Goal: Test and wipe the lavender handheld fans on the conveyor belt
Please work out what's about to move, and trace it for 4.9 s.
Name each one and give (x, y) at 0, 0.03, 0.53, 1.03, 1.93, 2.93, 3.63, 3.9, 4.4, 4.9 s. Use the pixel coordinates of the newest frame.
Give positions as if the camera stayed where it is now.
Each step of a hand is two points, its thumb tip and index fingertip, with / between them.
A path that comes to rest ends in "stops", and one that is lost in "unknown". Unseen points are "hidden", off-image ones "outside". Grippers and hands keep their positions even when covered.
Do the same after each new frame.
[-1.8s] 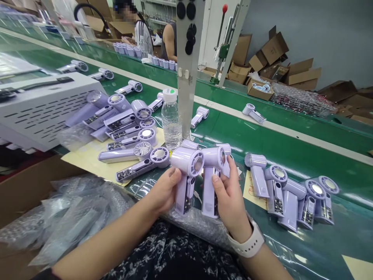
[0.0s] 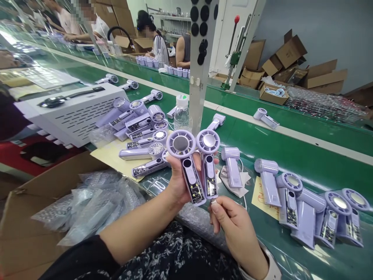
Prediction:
lavender handheld fan: (187, 163) (187, 163) (191, 167) (187, 177) (206, 215) (203, 209) (205, 211) (205, 211) (204, 210) (206, 204)
lavender handheld fan: (209, 159) (208, 159) (209, 160) (206, 175) (216, 232) (218, 223) (220, 225) (220, 225) (219, 226) (220, 221)
white wiping cloth: (236, 182) (236, 182) (236, 182) (227, 174) (234, 211) (213, 162) stops
white charging cable: (245, 198) (245, 198) (244, 204) (225, 223) stops
left hand: (174, 154)/(199, 171) (174, 153)/(198, 171) (178, 165)/(203, 175) (172, 159)/(195, 185) (209, 186)/(226, 222) (206, 187)/(219, 218) (207, 186)/(218, 219) (207, 186)/(214, 221) (210, 183)/(225, 216) (204, 175)/(210, 215)
right hand: (210, 200)/(212, 222) (209, 201)/(211, 223) (214, 196)/(209, 213) (234, 175)/(227, 178) (218, 186)/(210, 174) (226, 194)/(208, 167) (230, 196)/(209, 171) (230, 196)/(209, 172) (226, 197)/(207, 171) (232, 168)/(217, 165)

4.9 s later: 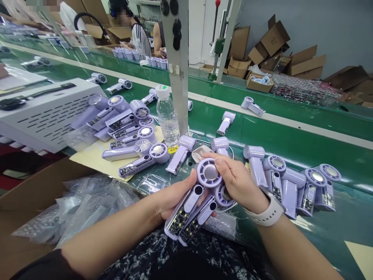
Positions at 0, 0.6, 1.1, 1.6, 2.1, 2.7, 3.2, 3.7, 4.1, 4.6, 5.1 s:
lavender handheld fan: (194, 194) (204, 156) (214, 166) (217, 165) (213, 167) (218, 170) (217, 169) (221, 171) (227, 179) (234, 191) (239, 191)
lavender handheld fan: (209, 208) (263, 180) (272, 191) (263, 184) (261, 187) (266, 189) (269, 190) (271, 192) (272, 196) (285, 198) (316, 218)
left hand: (191, 167)/(200, 205) (208, 172)/(212, 157) (223, 190)/(223, 169) (223, 182)/(220, 166) (219, 177)/(217, 168) (224, 180)/(218, 174) (223, 180)/(220, 172) (226, 188)/(219, 179) (226, 180)/(221, 176) (244, 204)/(241, 187) (236, 194)/(240, 178)
right hand: (217, 157)/(204, 156) (246, 192)/(240, 182) (250, 198)/(250, 179) (248, 194)/(241, 180) (247, 191)/(241, 184) (250, 190)/(243, 186) (252, 189)/(245, 185) (254, 189)/(247, 184) (267, 190)/(247, 188) (271, 189)/(255, 185) (297, 202)/(272, 197)

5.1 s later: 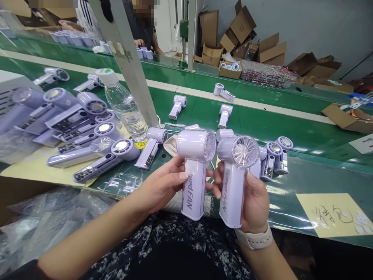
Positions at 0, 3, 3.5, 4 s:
lavender handheld fan: (195, 171) outside outside hidden
lavender handheld fan: (235, 176) outside outside hidden
lavender handheld fan: (178, 107) hidden (197, 92) (134, 123)
lavender handheld fan: (224, 115) (224, 115) (233, 114) (177, 124)
white charging cable: (194, 194) (194, 194) (194, 194) (207, 171)
right hand: (246, 170)/(228, 171) (352, 168)/(363, 165) (229, 114)/(230, 111) (176, 173)/(175, 166)

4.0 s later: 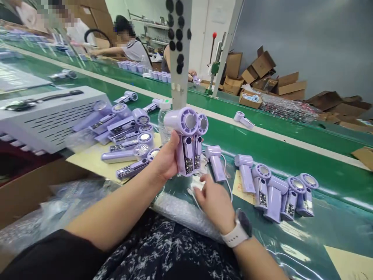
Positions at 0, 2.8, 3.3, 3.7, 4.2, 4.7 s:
lavender handheld fan: (184, 140) hidden hidden (194, 168) (204, 169) (203, 170)
lavender handheld fan: (199, 140) hidden hidden hidden (230, 187) (231, 187)
white charging cable: (230, 191) hidden hidden hidden hidden (214, 207)

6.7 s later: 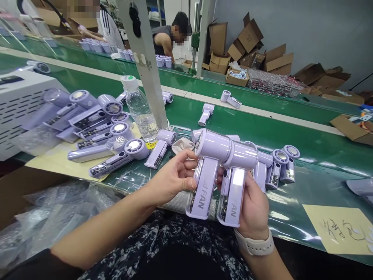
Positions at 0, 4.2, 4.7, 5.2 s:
lavender handheld fan: (203, 145) (203, 145) (202, 146) (168, 143)
lavender handheld fan: (206, 114) (206, 114) (206, 114) (191, 125)

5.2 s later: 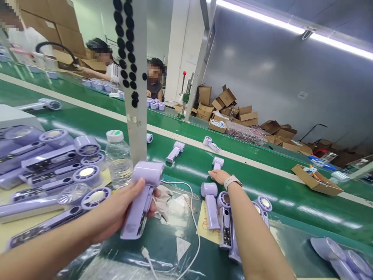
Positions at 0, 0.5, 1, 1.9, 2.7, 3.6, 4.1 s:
lavender handheld fan: (142, 198) (148, 188) (153, 190) (160, 201) (151, 206) (161, 210) (130, 202)
lavender handheld fan: (192, 174) (161, 186) (166, 188) (174, 194) (165, 197) (172, 189) (148, 195)
white charging cable: (195, 253) (195, 253) (199, 253) (183, 223) (184, 226) outside outside
left hand: (150, 179)/(157, 189) (135, 176)/(157, 181) (111, 191)/(157, 192) (119, 198)/(159, 210) (104, 216)/(151, 220) (127, 247)/(172, 232) (70, 228)/(134, 216)

